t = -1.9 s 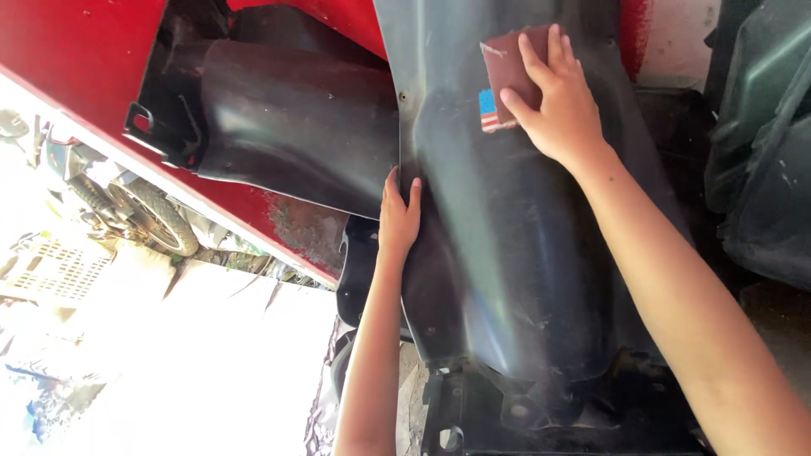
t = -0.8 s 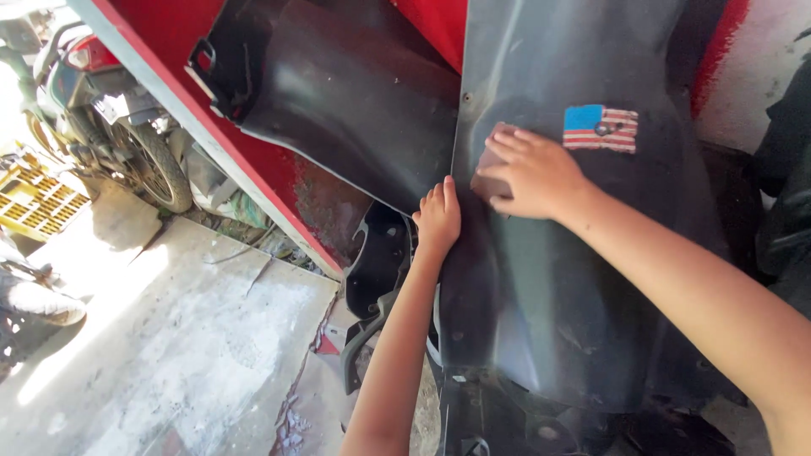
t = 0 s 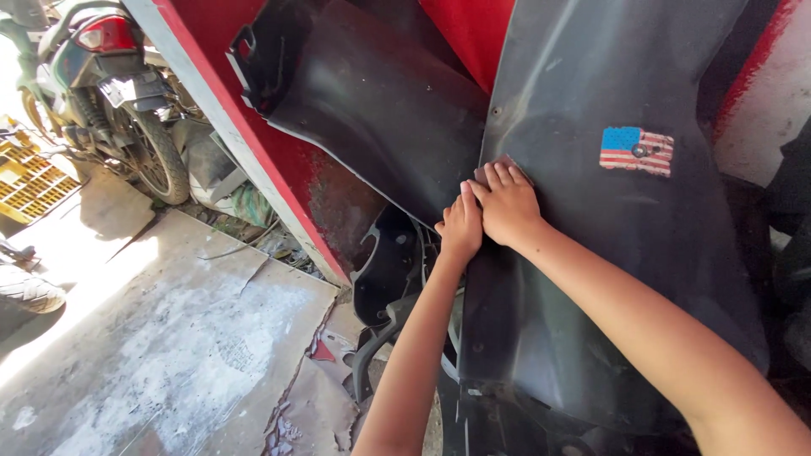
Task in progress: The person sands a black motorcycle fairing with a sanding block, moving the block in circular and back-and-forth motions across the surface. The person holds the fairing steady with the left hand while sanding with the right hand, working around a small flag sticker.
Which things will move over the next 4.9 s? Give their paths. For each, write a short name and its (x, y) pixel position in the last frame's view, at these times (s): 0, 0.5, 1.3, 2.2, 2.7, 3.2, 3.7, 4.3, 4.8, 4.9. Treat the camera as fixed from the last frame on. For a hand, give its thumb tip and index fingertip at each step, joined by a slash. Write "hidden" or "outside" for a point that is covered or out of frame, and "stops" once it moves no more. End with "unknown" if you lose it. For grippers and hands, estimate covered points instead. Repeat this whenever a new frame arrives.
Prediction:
reddish-brown sandpaper piece: (502, 181) (510, 154) (680, 197) (668, 240) (668, 230) (629, 189) (576, 129) (582, 134) (595, 146) (635, 126)
left hand: (473, 195)/(469, 185) (473, 188)/(468, 190) (489, 220)/(455, 211) (528, 236)/(488, 201) (617, 231)/(604, 189) (594, 224)/(560, 186) (590, 227)/(554, 189) (583, 220)/(548, 184) (581, 209)/(544, 176) (581, 209)/(544, 176)
right hand: (476, 200)/(473, 173) (496, 170)/(507, 130) (681, 207)/(704, 172) (663, 254)/(689, 218) (655, 240)/(674, 206) (623, 208)/(630, 164) (564, 160)/(553, 128) (571, 166)/(567, 126) (585, 172)/(587, 130) (620, 149)/(633, 109)

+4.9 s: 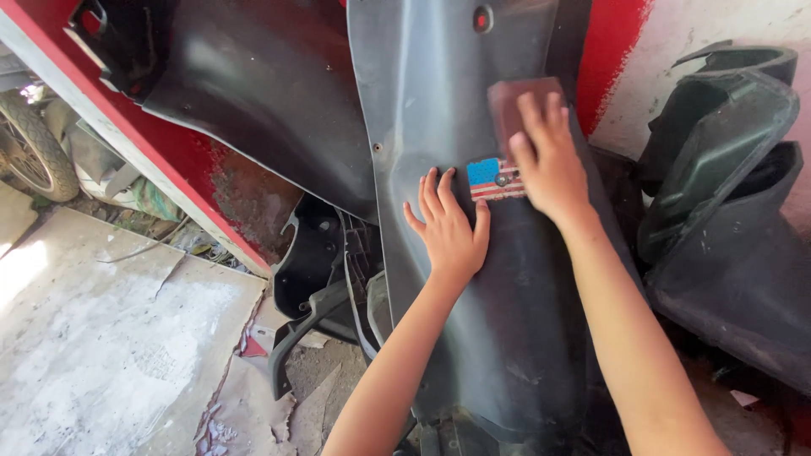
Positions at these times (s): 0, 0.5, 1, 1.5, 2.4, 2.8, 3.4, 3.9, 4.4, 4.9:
reddish-brown sandpaper piece: (527, 118) (556, 124) (567, 127) (575, 129) (566, 116) (554, 104) (541, 122) (528, 124) (522, 124) (525, 114)
right hand: (516, 140)/(526, 100) (559, 130)/(560, 107) (577, 138)/(573, 118) (577, 140)/(577, 121) (567, 122)/(568, 110) (558, 119)/(563, 100) (548, 138)/(558, 105) (525, 135)/(533, 106) (523, 138)/(533, 119) (513, 137)/(532, 110)

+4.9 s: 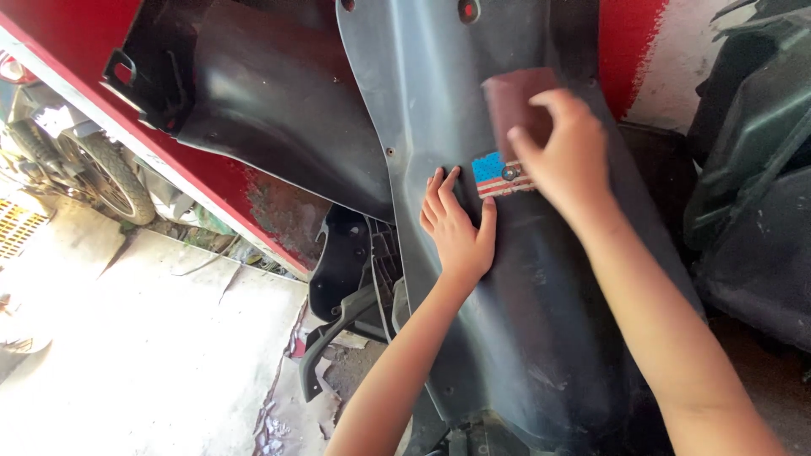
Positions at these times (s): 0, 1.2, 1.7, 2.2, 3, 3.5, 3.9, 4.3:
reddish-brown sandpaper piece: (523, 111) (468, 114) (444, 156) (452, 163) (433, 92) (412, 87) (451, 96) (434, 118)
left hand: (491, 199)/(451, 169) (463, 202)/(431, 180) (458, 196)/(438, 167) (479, 183)/(457, 155) (468, 117)/(444, 90) (438, 100)/(417, 77) (469, 127)/(450, 95) (456, 142)/(439, 115)
right hand: (513, 137)/(531, 107) (462, 166)/(449, 141) (459, 197)/(448, 167) (544, 169)/(542, 171) (629, 170)/(572, 141) (571, 175)/(565, 145) (553, 180)/(559, 163) (543, 186)/(556, 159)

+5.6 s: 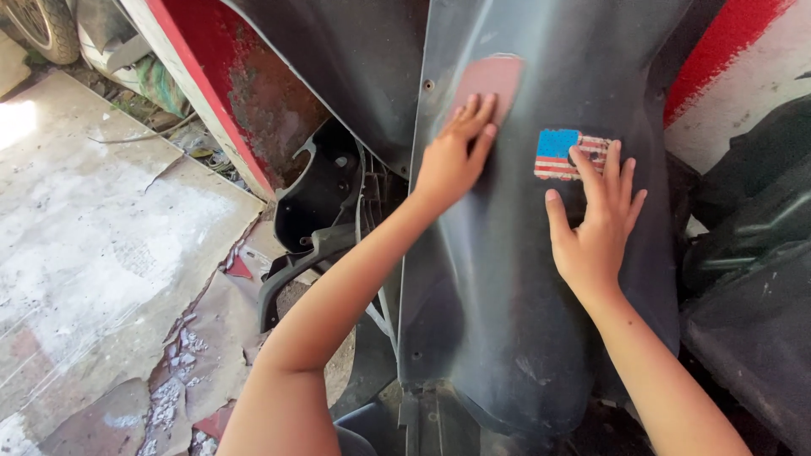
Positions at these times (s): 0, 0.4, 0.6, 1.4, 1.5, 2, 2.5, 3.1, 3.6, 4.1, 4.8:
reddish-brown sandpaper piece: (487, 94) (460, 85) (480, 98) (581, 34) (584, 15) (509, 15) (454, 15) (433, 48) (418, 115) (475, 79) (455, 86)
left hand: (491, 130)/(491, 96) (469, 113)/(469, 87) (474, 127)/(473, 95) (572, 89)/(590, 37) (578, 62)/(596, 8) (558, 7)/outside (461, 55)/(463, 17) (425, 94)/(441, 53) (411, 156)/(425, 125) (477, 120)/(477, 86) (453, 107)/(458, 112)

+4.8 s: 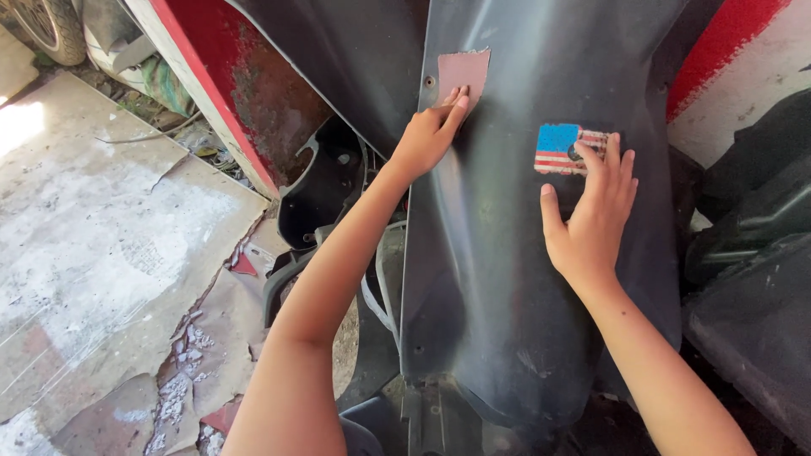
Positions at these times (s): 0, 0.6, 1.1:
reddish-brown sandpaper piece: (463, 82) (493, 103) (501, 111)
left hand: (461, 104)/(465, 109) (486, 121)/(483, 82) (496, 131)/(494, 91)

